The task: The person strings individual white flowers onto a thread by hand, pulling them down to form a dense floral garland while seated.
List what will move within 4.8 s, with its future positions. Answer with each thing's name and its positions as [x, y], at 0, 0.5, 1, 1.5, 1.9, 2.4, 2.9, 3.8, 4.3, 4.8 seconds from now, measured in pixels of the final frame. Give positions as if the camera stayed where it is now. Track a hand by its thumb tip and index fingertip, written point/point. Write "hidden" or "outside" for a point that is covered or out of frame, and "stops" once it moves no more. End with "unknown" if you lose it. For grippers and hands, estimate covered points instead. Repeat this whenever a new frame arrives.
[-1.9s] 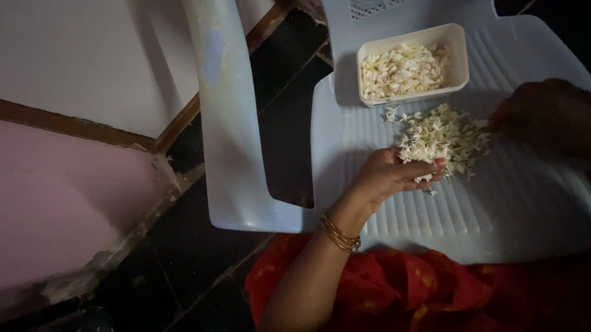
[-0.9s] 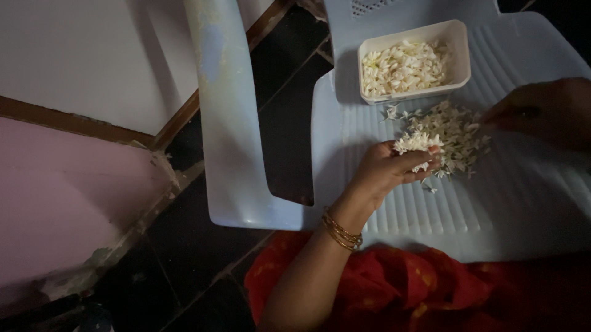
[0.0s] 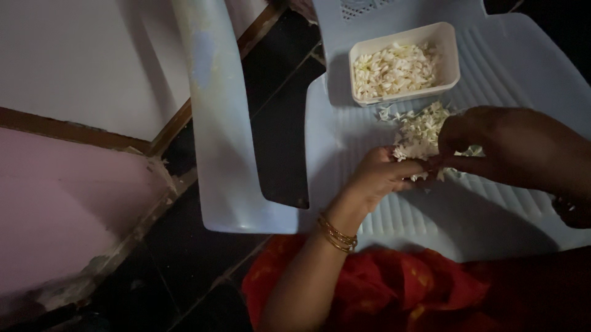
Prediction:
white flower garland on thread: [414, 151] [413, 151] [413, 148] [414, 148] [410, 144] [410, 144] [409, 142] [411, 149] [405, 142] [398, 138]
left hand: [425, 164]/[422, 159] [426, 160]/[429, 156] [425, 157]/[426, 151] [425, 157]/[427, 156] [419, 153]/[423, 148] [420, 153]/[423, 148] [419, 151]/[421, 146] [416, 160]/[416, 162] [409, 156]/[416, 146] [412, 145]/[415, 138]
right hand: [443, 170]/[442, 149] [451, 162]/[462, 141] [466, 165]/[483, 159] [471, 159]/[479, 147] [473, 138]/[472, 137] [476, 153]/[466, 147] [463, 158]/[456, 152] [447, 164]/[448, 152] [434, 157]/[444, 140] [427, 152]/[433, 128]

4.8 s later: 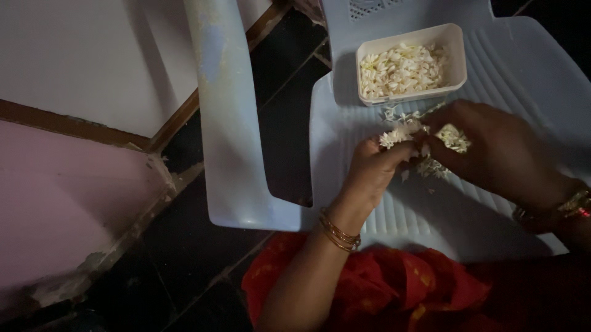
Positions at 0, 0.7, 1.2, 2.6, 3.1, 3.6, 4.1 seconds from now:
white flower garland on thread: [400, 136] [399, 133] [386, 128] [406, 139] [403, 131] [405, 132] [427, 142]
left hand: [414, 144]/[417, 137] [413, 138]/[417, 129] [398, 130]/[401, 123] [423, 147]/[422, 141] [417, 141]/[415, 141] [415, 142]/[417, 139] [436, 154]/[439, 143]
right hand: [429, 151]/[435, 127] [456, 113]/[467, 136] [421, 148]/[414, 163] [449, 126]/[454, 118] [469, 119]/[466, 128] [503, 80]/[486, 97] [455, 108]/[439, 118]

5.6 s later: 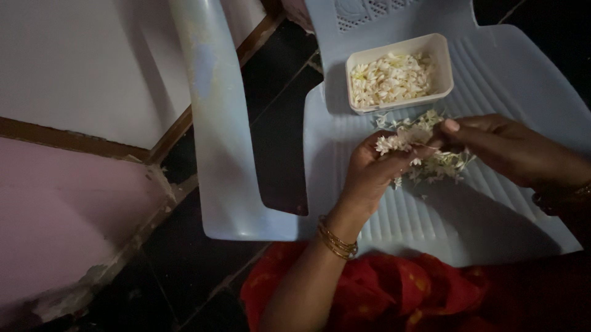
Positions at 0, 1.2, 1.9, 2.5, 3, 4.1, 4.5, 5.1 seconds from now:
white flower garland on thread: [400, 142] [394, 137] [376, 126] [435, 200] [409, 166] [390, 151] [391, 151] [393, 146]
pile of loose white flowers: [437, 155] [437, 155] [437, 155] [437, 155] [431, 141] [423, 143] stops
left hand: [414, 152]/[414, 136] [404, 144]/[407, 139] [386, 135]/[390, 132] [437, 223]/[447, 209] [426, 180]/[422, 170] [409, 160]/[409, 154] [410, 160]/[408, 156] [411, 148]/[417, 139]
right hand: [437, 121]/[426, 157] [461, 135]/[479, 138] [451, 144]/[459, 122] [454, 151]/[443, 111] [455, 131]/[451, 127] [511, 106]/[504, 100] [480, 128]/[471, 119] [431, 139]/[425, 141]

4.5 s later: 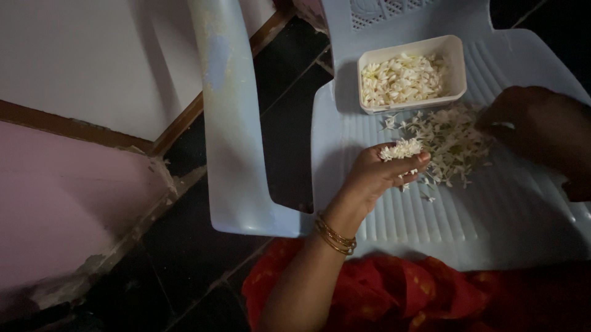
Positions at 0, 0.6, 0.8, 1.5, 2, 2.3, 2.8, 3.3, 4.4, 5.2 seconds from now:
white flower garland on thread: [401, 150] [403, 145] [403, 146] [406, 147] [407, 146] [407, 147] [407, 147] [406, 146] [412, 143] [407, 144]
left hand: [421, 160]/[418, 156] [423, 148]/[428, 139] [425, 147]/[426, 142] [427, 150]/[425, 151] [428, 150]/[421, 157] [428, 151]/[424, 156] [425, 152]/[423, 151] [425, 151]/[423, 151] [432, 145]/[431, 140] [426, 147]/[423, 139]
right hand: [491, 130]/[482, 121] [443, 139]/[436, 141] [445, 147]/[439, 147] [503, 127]/[512, 126] [500, 118]/[502, 116] [509, 126]/[511, 128] [509, 128]/[507, 118] [509, 116]/[509, 114] [468, 132]/[466, 140] [447, 146]/[438, 142]

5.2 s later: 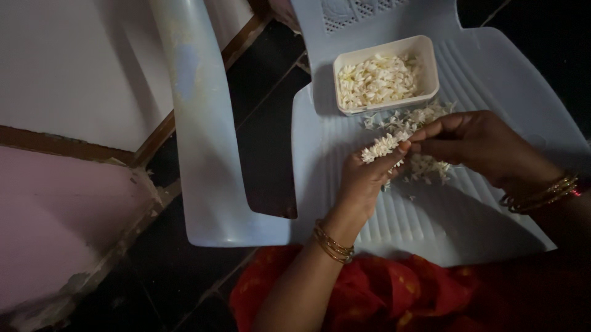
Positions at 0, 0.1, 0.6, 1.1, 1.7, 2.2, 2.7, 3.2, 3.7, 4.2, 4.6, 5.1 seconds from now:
white flower garland on thread: [385, 147] [385, 147] [389, 147] [390, 147] [391, 149] [388, 150] [398, 153] [402, 161] [412, 175] [407, 159] [396, 152] [394, 151]
left hand: [403, 149]/[401, 140] [405, 148]/[400, 139] [405, 151]/[407, 145] [407, 152]/[409, 149] [406, 153]/[413, 149] [403, 153]/[408, 150] [415, 160]/[418, 155] [412, 171]/[421, 163] [420, 190]/[431, 183] [421, 169]/[425, 161] [413, 155]/[417, 155] [411, 155]/[416, 152]
right hand: [423, 147]/[415, 143] [423, 148]/[414, 145] [452, 150]/[457, 145] [442, 161]/[457, 156] [429, 146]/[425, 146] [425, 151]/[420, 143] [447, 150]/[451, 141] [465, 156]/[471, 156] [474, 122]/[470, 114] [474, 125]/[467, 120] [457, 144]/[454, 141] [447, 164]/[444, 158]

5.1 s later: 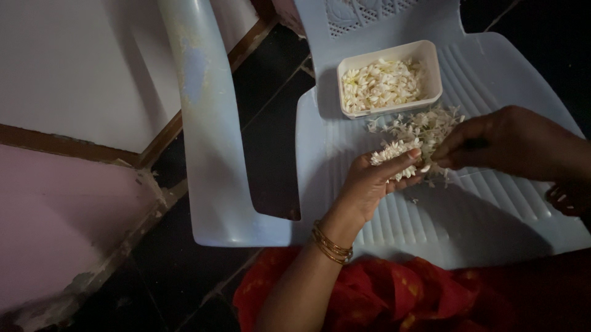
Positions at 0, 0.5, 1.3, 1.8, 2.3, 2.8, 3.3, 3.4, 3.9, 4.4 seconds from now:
white flower garland on thread: [395, 152] [394, 157] [398, 158] [396, 152] [392, 151] [404, 172] [393, 154] [398, 163] [403, 170] [397, 155]
left hand: [412, 155]/[418, 153] [410, 164]/[411, 163] [420, 166]/[415, 163] [410, 156]/[416, 154] [406, 154]/[411, 151] [413, 187]/[423, 188] [406, 162]/[413, 156] [406, 175]/[416, 165] [412, 184]/[421, 183] [411, 162]/[414, 160]
right hand: [449, 165]/[446, 159] [437, 170]/[441, 159] [436, 166]/[440, 150] [454, 168]/[449, 164] [468, 158]/[469, 144] [468, 151]/[467, 139] [444, 162]/[442, 148] [437, 167]/[432, 156] [431, 184]/[430, 178] [445, 151]/[448, 142]

